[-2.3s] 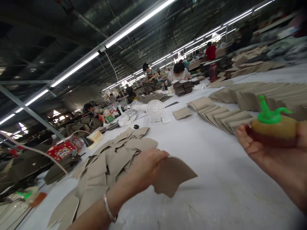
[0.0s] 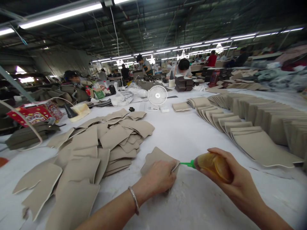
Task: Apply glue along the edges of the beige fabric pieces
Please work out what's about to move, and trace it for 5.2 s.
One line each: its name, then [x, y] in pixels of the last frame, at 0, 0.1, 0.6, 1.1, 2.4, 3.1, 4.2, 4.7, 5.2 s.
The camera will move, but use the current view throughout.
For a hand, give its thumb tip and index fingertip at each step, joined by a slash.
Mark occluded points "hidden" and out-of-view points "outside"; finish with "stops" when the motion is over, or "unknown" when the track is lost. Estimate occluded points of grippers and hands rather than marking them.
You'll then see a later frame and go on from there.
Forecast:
glue squeeze bottle with green nozzle: [213, 166] [213, 165] [215, 168] [215, 165] [212, 181] [215, 180] [212, 176] [212, 180] [220, 173]
left hand: [171, 174]/[176, 172] [171, 173]/[176, 171] [173, 173]/[177, 171] [173, 173]/[179, 165] [172, 171]/[177, 161] stops
right hand: [205, 168]/[209, 153] [206, 167]/[210, 152] [207, 167]/[212, 153] [209, 167]/[214, 153] [208, 180]/[210, 165] [209, 183]/[212, 168] [208, 170]/[210, 161] [207, 179]/[209, 166] [217, 171]/[220, 160]

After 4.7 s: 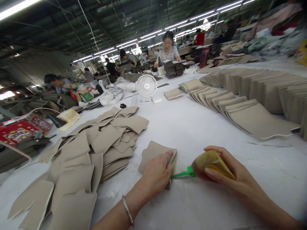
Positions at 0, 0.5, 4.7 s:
glue squeeze bottle with green nozzle: [210, 165] [218, 157] [268, 150]
beige fabric piece: [157, 160] [157, 160] [133, 165]
left hand: [169, 164]/[173, 152] [170, 163]/[174, 152] [181, 165]/[181, 155]
right hand: [205, 166]/[206, 151] [214, 156]/[216, 143] [285, 145]/[267, 137]

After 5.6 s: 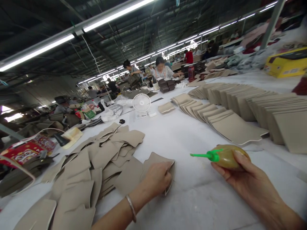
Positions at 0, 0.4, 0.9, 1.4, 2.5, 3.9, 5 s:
glue squeeze bottle with green nozzle: [228, 157] [208, 158] [195, 162] [200, 160] [202, 162] [201, 173] [201, 175]
left hand: [166, 174]/[174, 174] [165, 170]/[176, 165] [166, 171]/[175, 169] [166, 171]/[175, 167] [167, 170]/[174, 164] [165, 169]/[173, 162] [166, 169]/[173, 162]
right hand: [230, 153]/[223, 147] [202, 160]/[208, 145] [189, 165]/[192, 150] [194, 161]/[200, 148] [196, 162]/[202, 149] [196, 175]/[199, 162] [198, 170]/[201, 160]

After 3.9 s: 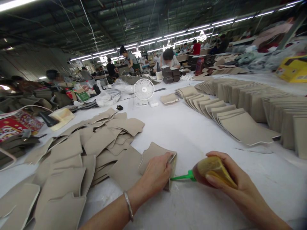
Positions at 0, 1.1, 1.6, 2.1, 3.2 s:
glue squeeze bottle with green nozzle: [212, 172] [212, 174] [215, 167] [213, 164] [212, 151]
right hand: [208, 174]/[209, 159] [210, 169]/[212, 157] [211, 168]/[213, 155] [209, 166]/[214, 153] [209, 149]/[213, 140]

